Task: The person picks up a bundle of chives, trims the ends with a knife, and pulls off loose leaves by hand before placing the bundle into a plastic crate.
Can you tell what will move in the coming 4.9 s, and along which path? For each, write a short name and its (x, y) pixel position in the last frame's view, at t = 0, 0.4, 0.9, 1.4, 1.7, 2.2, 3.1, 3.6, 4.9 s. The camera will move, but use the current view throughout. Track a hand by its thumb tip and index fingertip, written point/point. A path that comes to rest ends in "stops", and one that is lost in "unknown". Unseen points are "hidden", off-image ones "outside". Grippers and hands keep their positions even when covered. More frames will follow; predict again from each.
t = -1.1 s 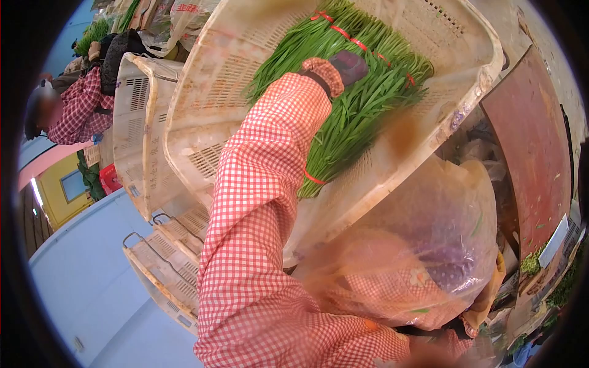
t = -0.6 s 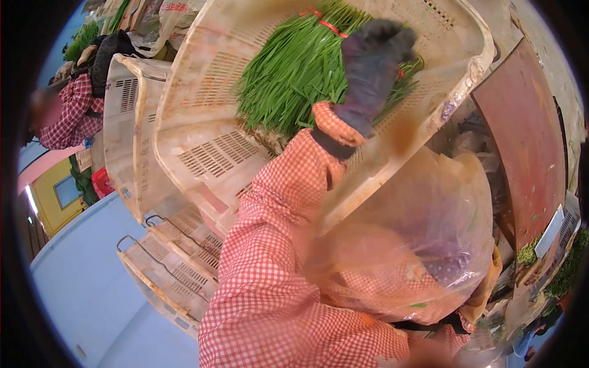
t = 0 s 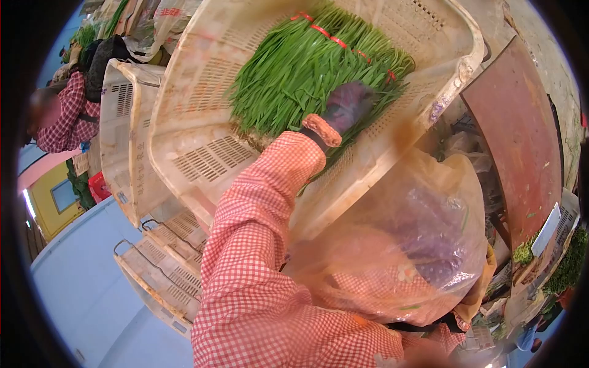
left hand: (374, 108)/(374, 94) (359, 112)/(356, 97) (355, 108)/(350, 102) (359, 90)/(360, 87) (358, 116)/(359, 111) (356, 114)/(357, 110) (364, 118)/(364, 113) (357, 110)/(357, 110) (386, 86)/(389, 77)

